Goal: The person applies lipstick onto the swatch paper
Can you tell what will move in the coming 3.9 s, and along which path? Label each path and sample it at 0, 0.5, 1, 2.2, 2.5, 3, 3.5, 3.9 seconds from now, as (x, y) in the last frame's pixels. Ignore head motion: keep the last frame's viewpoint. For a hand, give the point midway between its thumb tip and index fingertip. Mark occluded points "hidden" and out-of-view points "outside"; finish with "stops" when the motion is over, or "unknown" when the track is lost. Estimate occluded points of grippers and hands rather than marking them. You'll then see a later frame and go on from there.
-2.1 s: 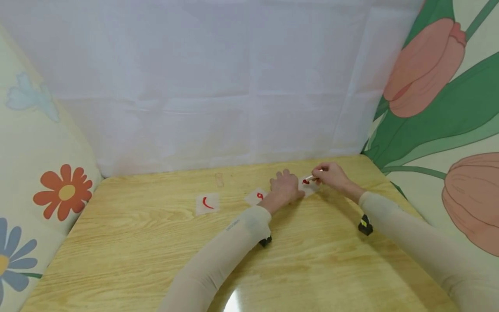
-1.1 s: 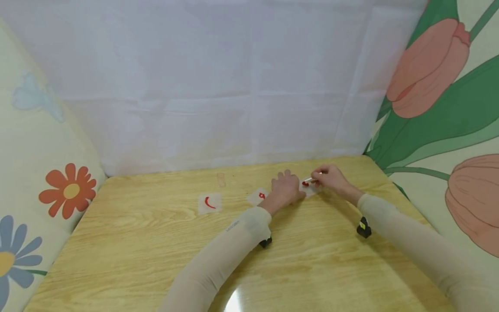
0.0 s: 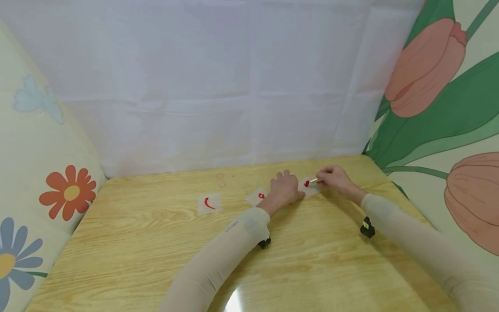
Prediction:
red lipstick in a gold tube: (316, 179) (313, 173) (312, 174) (311, 176) (311, 179) (312, 181) (315, 181) (318, 169)
right hand: (300, 176) (294, 173) (292, 173) (291, 176) (291, 178) (293, 181) (295, 178) (300, 165)

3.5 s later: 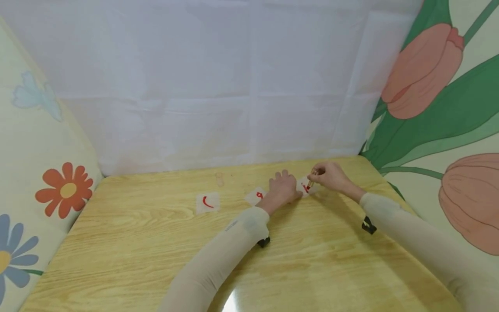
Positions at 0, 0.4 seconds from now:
red lipstick in a gold tube: (313, 180) (316, 169)
right hand: (293, 177) (299, 165)

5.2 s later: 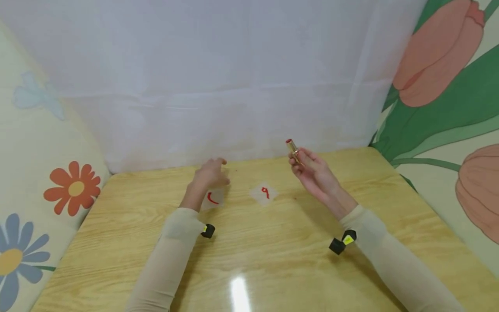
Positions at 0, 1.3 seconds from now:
red lipstick in a gold tube: (294, 150) (304, 148)
left hand: (212, 171) (236, 158)
right hand: (281, 152) (292, 146)

